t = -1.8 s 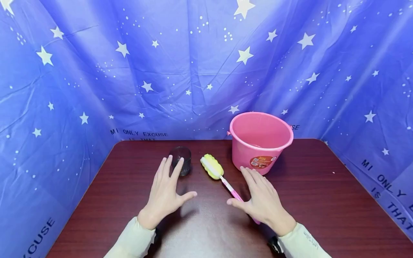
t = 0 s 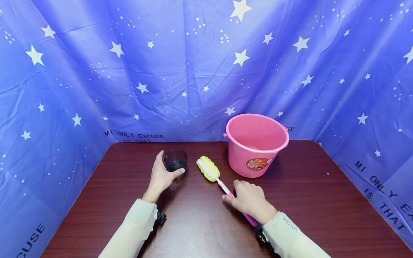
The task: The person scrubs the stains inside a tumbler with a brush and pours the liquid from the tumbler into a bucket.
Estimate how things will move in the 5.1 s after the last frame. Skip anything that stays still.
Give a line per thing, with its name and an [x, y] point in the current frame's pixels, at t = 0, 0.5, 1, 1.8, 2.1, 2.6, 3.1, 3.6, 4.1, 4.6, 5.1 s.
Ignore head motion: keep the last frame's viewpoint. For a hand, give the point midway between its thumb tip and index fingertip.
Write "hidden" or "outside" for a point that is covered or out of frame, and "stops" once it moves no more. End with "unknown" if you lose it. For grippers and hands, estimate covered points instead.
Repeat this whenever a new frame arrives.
yellow sponge brush with pink handle: [226, 190] [226, 189] [227, 188] [231, 183] [233, 180] [233, 180] [234, 176] [232, 172] [225, 167] [219, 165] [215, 164]
right hand: [235, 197] [236, 203] [241, 201] [245, 192] [247, 189] [246, 187] [246, 185] [245, 180] [241, 175] [235, 173] [230, 170]

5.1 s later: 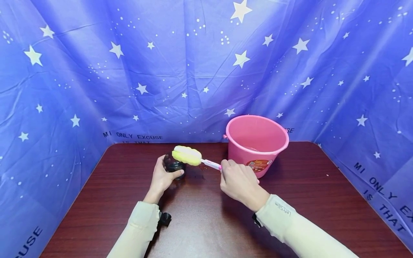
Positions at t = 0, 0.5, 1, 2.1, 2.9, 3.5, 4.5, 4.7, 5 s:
yellow sponge brush with pink handle: [215, 166] [214, 163] [212, 160] [202, 154] [196, 148] [191, 145] [183, 139] stops
right hand: [230, 172] [230, 169] [227, 164] [214, 158] [207, 147] [200, 141] [188, 135] stops

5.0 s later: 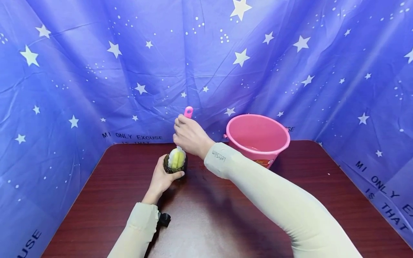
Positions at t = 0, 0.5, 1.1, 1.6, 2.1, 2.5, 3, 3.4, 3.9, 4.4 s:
right hand: [186, 136] [185, 138] [187, 143] [183, 142] [183, 139] [184, 141] [183, 145] [181, 142] [181, 141] [182, 145]

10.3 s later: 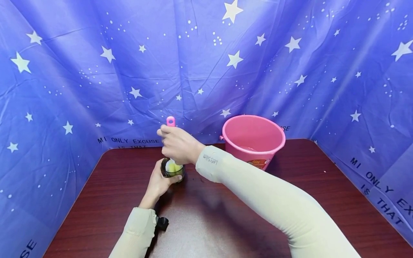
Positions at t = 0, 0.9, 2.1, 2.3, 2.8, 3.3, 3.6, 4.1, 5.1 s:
right hand: [177, 152] [169, 144] [180, 149] [179, 150] [171, 150] [177, 145] [182, 146] [181, 150] [172, 147]

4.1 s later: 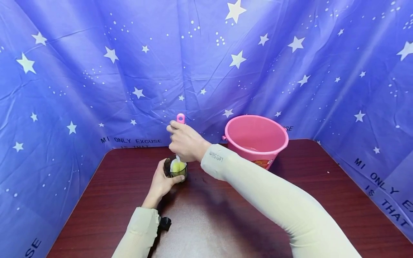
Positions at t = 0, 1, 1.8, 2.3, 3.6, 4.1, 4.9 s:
yellow sponge brush with pink handle: [179, 145] [172, 147] [181, 145] [182, 145] [189, 147] [194, 148] [199, 154]
right hand: [183, 150] [174, 147] [185, 148] [186, 148] [198, 143] [201, 144] [207, 153]

